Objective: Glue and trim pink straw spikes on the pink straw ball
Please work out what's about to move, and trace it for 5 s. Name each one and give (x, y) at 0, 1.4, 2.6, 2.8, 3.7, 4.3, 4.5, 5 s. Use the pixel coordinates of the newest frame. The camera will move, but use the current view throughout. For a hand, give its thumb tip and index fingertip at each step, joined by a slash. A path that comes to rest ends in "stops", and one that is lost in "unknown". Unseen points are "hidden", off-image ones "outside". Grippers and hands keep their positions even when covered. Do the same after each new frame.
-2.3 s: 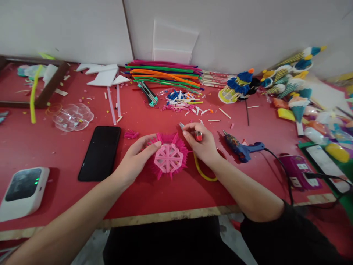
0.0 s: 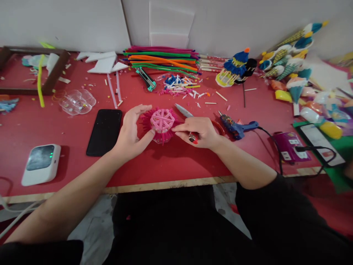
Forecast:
pink spiky straw ball: (162, 124) (156, 128) (158, 140) (146, 118) (135, 107) stops
red lighter: (193, 138) (203, 99) (190, 104) stops
yellow-handled scissors: (191, 116) (191, 116) (190, 109) (196, 97) (176, 112) (177, 111) (176, 111) (178, 108)
left hand: (152, 132)/(149, 110) (149, 121)/(150, 111) (155, 143)/(157, 117) (136, 117)/(138, 111) (136, 111)/(129, 99) (137, 112)/(130, 97) (139, 114)/(134, 100) (136, 112)/(131, 101)
right hand: (176, 135)/(171, 136) (201, 106)/(194, 100) (197, 122)/(202, 115) (191, 111)/(203, 111) (171, 130)/(186, 135) (172, 130)/(189, 136) (172, 127)/(192, 138) (173, 123)/(192, 136)

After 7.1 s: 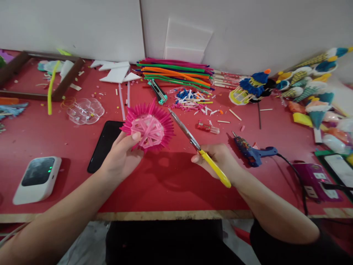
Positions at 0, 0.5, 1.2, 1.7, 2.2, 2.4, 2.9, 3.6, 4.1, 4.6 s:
left hand: (141, 133)/(140, 118) (142, 130)/(142, 123) (142, 131)/(141, 117) (142, 131)/(143, 121) (143, 131)/(142, 117) (143, 130)/(142, 117) (152, 140)/(145, 114) (143, 134)/(143, 123) (138, 131)/(144, 123) (141, 130)/(143, 118)
right hand: (185, 157)/(204, 165) (190, 154)/(204, 160) (187, 157)/(203, 163) (187, 158)/(202, 163) (188, 157)/(203, 163) (189, 157)/(203, 163) (192, 152)/(208, 163) (195, 153)/(205, 161) (190, 156)/(202, 161) (186, 157)/(204, 163)

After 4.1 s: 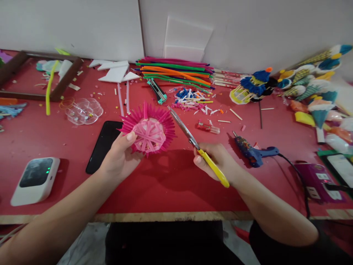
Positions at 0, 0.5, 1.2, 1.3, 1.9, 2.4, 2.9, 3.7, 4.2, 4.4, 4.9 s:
pink spiky straw ball: (148, 131) (150, 131) (145, 126) (145, 124) (150, 130) (151, 132) (151, 131) (151, 127) (145, 127) (149, 130) (149, 129)
left hand: (136, 131)/(142, 123) (139, 131)/(142, 118) (140, 134)/(136, 113) (139, 134)/(135, 114) (137, 132)/(141, 125) (140, 133)/(144, 119) (140, 132)/(143, 117) (143, 135)/(138, 111) (134, 121)/(135, 118) (140, 130)/(139, 123) (139, 135)/(138, 125)

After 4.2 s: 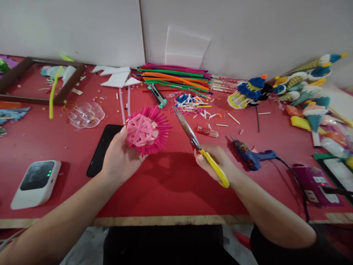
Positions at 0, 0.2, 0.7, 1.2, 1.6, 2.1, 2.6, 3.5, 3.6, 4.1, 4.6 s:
pink spiky straw ball: (147, 130) (150, 133) (150, 132) (150, 133) (149, 132) (149, 132) (146, 133) (152, 135) stops
left hand: (136, 125)/(136, 122) (142, 134)/(141, 127) (141, 138)/(140, 128) (141, 139)/(140, 124) (141, 136)/(140, 125) (140, 136)/(137, 120) (136, 133)/(138, 120) (142, 138)/(141, 119) (142, 138)/(141, 119) (144, 139)/(141, 122) (146, 139)/(143, 120)
right hand: (193, 155)/(203, 164) (189, 156)/(203, 164) (191, 154)/(204, 163) (189, 158)/(202, 165) (187, 158)/(202, 165) (186, 158)/(202, 164) (182, 161)/(203, 166) (187, 159)/(202, 165) stops

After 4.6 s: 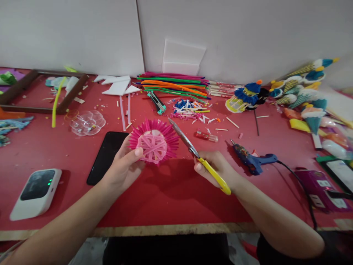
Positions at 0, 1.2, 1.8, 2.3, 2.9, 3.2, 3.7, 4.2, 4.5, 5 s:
left hand: (146, 147)/(143, 127) (153, 151)/(144, 133) (153, 150)/(145, 132) (155, 151)/(146, 134) (141, 144)/(146, 138) (140, 144)/(147, 132) stops
right hand: (188, 166)/(204, 171) (190, 162)/(205, 169) (191, 163)/(204, 169) (189, 162)/(206, 169) (194, 160)/(205, 169) (190, 169)/(203, 172) stops

